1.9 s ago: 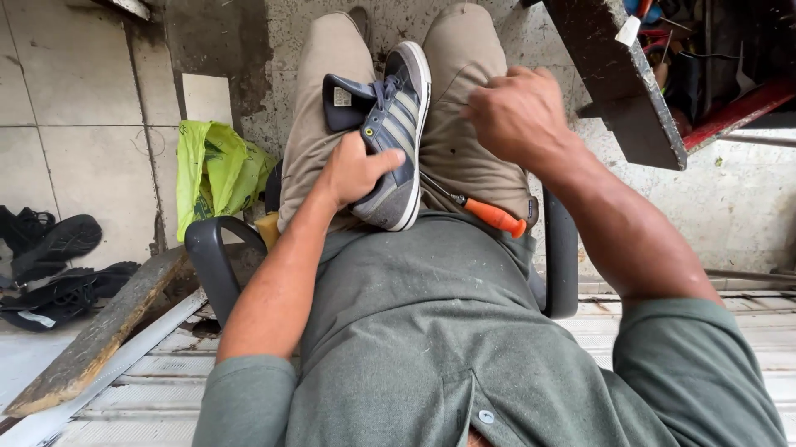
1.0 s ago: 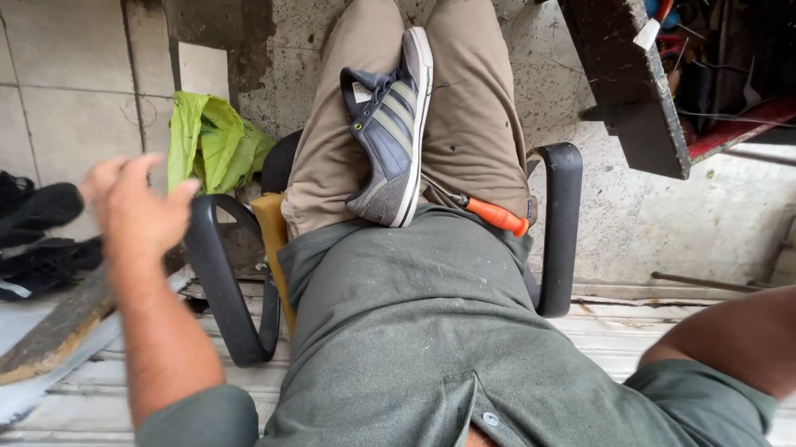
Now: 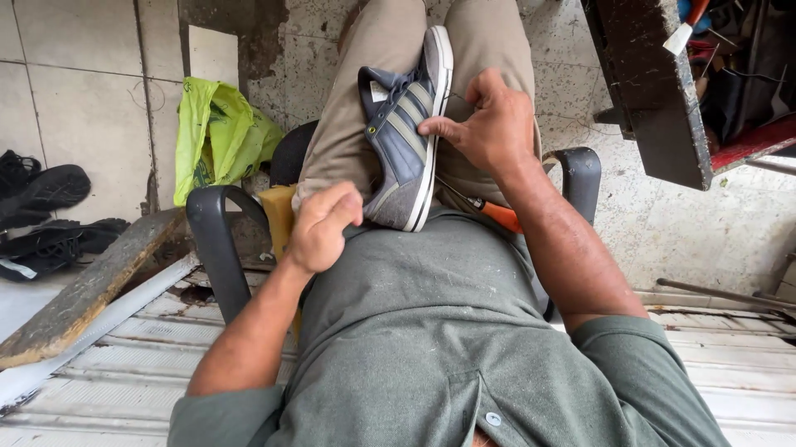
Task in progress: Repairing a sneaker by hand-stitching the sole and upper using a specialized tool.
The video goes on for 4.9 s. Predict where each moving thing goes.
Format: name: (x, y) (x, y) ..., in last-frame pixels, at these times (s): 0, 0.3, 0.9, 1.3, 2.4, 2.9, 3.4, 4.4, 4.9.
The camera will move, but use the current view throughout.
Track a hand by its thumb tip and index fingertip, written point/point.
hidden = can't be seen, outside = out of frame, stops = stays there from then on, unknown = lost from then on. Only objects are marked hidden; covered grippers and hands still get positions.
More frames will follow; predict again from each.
orange-handled stitching awl: (490, 209) (490, 209) (490, 209) (494, 204) (510, 183) (516, 173) (508, 167) stops
thin black thread: (458, 99) (452, 105) (468, 101) (527, 112) stops
left hand: (351, 194)/(351, 222) (335, 248)/(336, 278) (275, 245)/(268, 247) (418, 132)/(368, 79) (443, 120)/(441, 124) (429, 153)/(430, 129) (410, 149)/(414, 121) stops
right hand: (421, 126)/(476, 100) (421, 129)/(470, 108) (461, 126)/(492, 96) (486, 220)/(502, 200) (509, 203)/(517, 176) (520, 189)/(521, 164) (511, 182)/(511, 159) stops

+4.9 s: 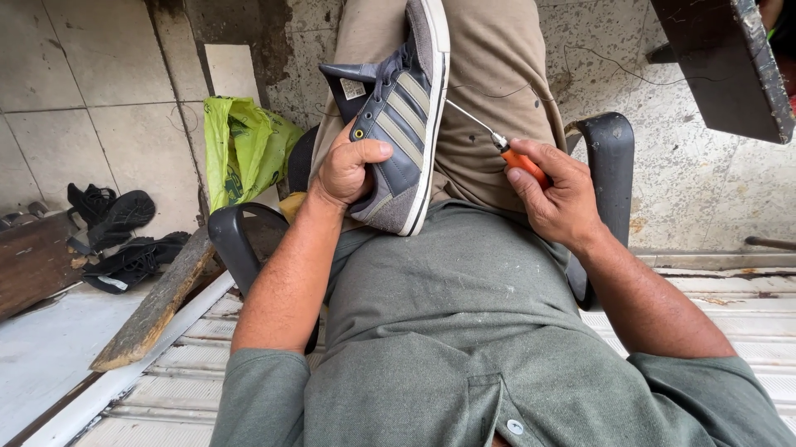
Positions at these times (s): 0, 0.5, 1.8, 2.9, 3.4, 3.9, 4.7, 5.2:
gray striped sneaker: (403, 118) (404, 118) (411, 114) (415, 110) (414, 114) (412, 109) (433, 91) (480, 79)
orange-handled stitching awl: (509, 151) (507, 151) (498, 106) (500, 113) (497, 109) (492, 107) (558, 131) hidden
thin black thread: (507, 94) (507, 94) (507, 94) (507, 94) (507, 94) (507, 94) (452, 123) (417, 141)
left hand: (393, 148)/(391, 121) (393, 147)/(391, 120) (383, 122)/(411, 102) (388, 115)/(419, 95) (399, 116)/(419, 85) (400, 106)/(425, 79) (449, 154)/(453, 97) (431, 210)/(434, 215)
right hand: (512, 169)/(512, 143) (510, 168)/(509, 141) (528, 130)/(503, 111) (523, 142)/(497, 115) (516, 130)/(505, 115) (509, 120)/(498, 110) (494, 100)/(493, 95) (502, 89)/(507, 103)

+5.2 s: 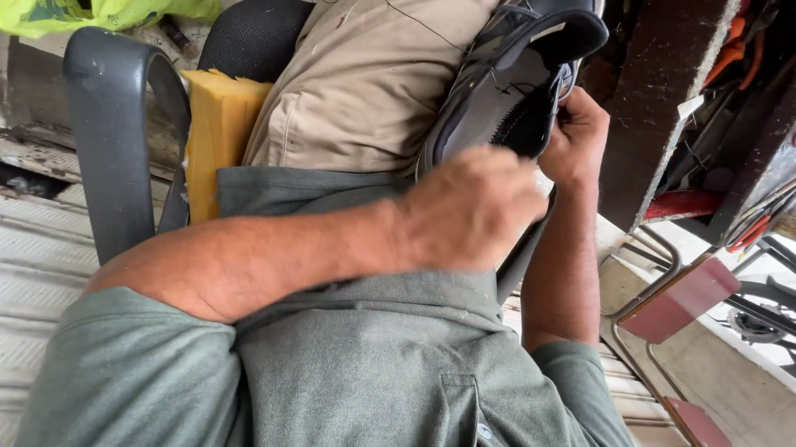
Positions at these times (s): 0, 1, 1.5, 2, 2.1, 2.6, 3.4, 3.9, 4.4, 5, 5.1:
gray striped sneaker: (516, 81) (520, 99) (512, 85) (530, 95) (524, 94) (494, 81) (470, 51) (499, 99) (493, 88) (479, 84) (478, 84)
orange-handled stitching awl: hidden hidden hidden (578, 163) (579, 163) (597, 145) (536, 177) (475, 165) hidden hidden hidden
thin black thread: (522, 124) (544, 91) (635, 124) (699, 148) (700, 144) (584, 111) (648, 96) (703, 83) (703, 83) (601, 98) (583, 86)
left hand: (509, 204)/(512, 212) (514, 80)/(528, 101) (575, 108)/(525, 114) (547, 109)/(533, 105) (534, 132)/(513, 108) (486, 135)/(474, 86) (449, 82)/(455, 55) (436, 112)/(478, 90) (440, 105)/(472, 79) (438, 123)/(413, 113) (377, 97)/(335, 113)
right hand: (546, 107)/(547, 123) (546, 108)/(550, 126) (535, 108)/(537, 114) (526, 104)/(529, 113) (529, 104)/(527, 111) (518, 92)/(555, 123) (528, 193)/(524, 171) (473, 180)/(476, 173) (490, 173)/(502, 156) (475, 105)/(520, 101) (465, 97)/(513, 119)

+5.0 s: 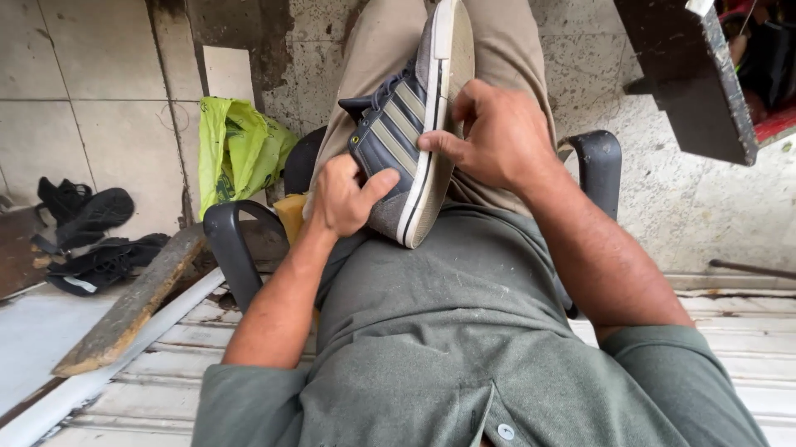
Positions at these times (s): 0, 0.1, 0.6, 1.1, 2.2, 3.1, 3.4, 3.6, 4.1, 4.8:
gray striped sneaker: (414, 124) (414, 125) (408, 130) (429, 117) (425, 123) (438, 129) stops
orange-handled stitching awl: hidden hidden hidden (522, 205) (524, 153) (530, 136) (529, 137) (531, 147) (532, 140) (527, 139)
thin black thread: (458, 97) (442, 96) (450, 95) (516, 98) stops
left hand: (388, 169)/(385, 168) (347, 172)/(334, 194) (370, 158)/(334, 97) (423, 130)/(400, 59) (413, 155)/(415, 75) (425, 151)/(452, 80) (425, 149)/(452, 81) (431, 146)/(452, 79) (446, 144)/(459, 76) (440, 144)/(458, 80)
right hand: (417, 141)/(463, 115) (411, 139)/(459, 133) (427, 134)/(479, 135) (512, 234)/(523, 196) (535, 176)/(524, 148) (555, 172)/(528, 140) (550, 170)/(522, 134) (537, 166)/(512, 127) (539, 145)/(491, 120) (511, 133)/(483, 123)

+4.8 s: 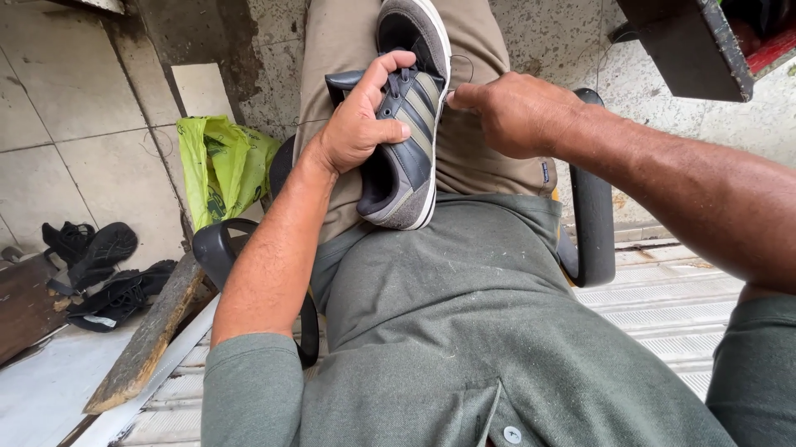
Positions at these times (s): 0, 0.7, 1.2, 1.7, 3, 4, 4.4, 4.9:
gray striped sneaker: (407, 117) (406, 113) (404, 115) (403, 114) (404, 111) (401, 113) (400, 109) (373, 102)
orange-handled stitching awl: (498, 112) (502, 118) (528, 116) (519, 123) (534, 118) (533, 94) (622, 60) (461, 171)
left hand: (408, 132)/(415, 61) (401, 131)/(406, 54) (400, 134)/(409, 54) (405, 129)/(398, 50) (341, 133)/(370, 128) (439, 140)/(422, 122) (422, 124)/(398, 100) (381, 133)/(381, 111)
right hand: (480, 109)/(451, 102) (470, 114)/(460, 102) (477, 106)/(471, 107) (454, 101)/(457, 96) (450, 95)/(458, 89) (446, 87)/(452, 87) (468, 87)/(515, 70) (454, 184)/(456, 146)

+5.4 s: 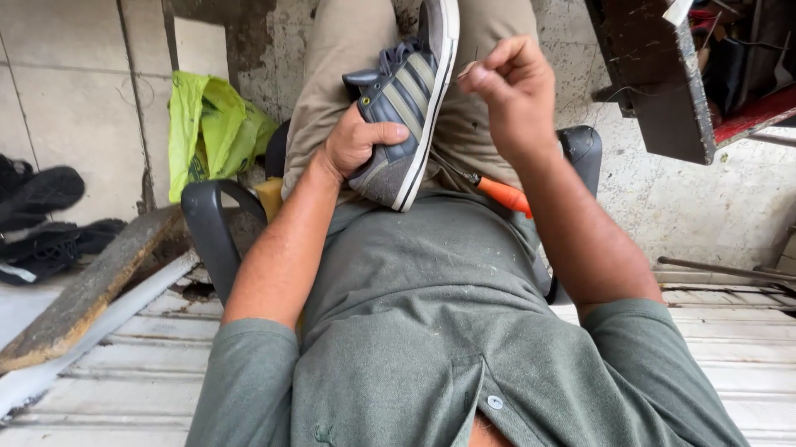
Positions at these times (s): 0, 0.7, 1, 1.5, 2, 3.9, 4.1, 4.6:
thin black thread: (466, 72) (503, 111) (501, 124) (528, 123) (539, 166) (477, 63) (467, 70) (445, 87)
left hand: (406, 132)/(416, 110) (417, 133)/(422, 120) (420, 132)/(424, 117) (415, 128)/(422, 115) (416, 128)/(420, 115) (346, 133)/(328, 153) (307, 157)/(330, 182) (214, 237)/(218, 271)
right hand: (470, 72)/(488, 68) (540, 170)/(564, 149) (538, 146)/(572, 138) (646, 218)/(665, 225) (613, 290)/(599, 256) unknown

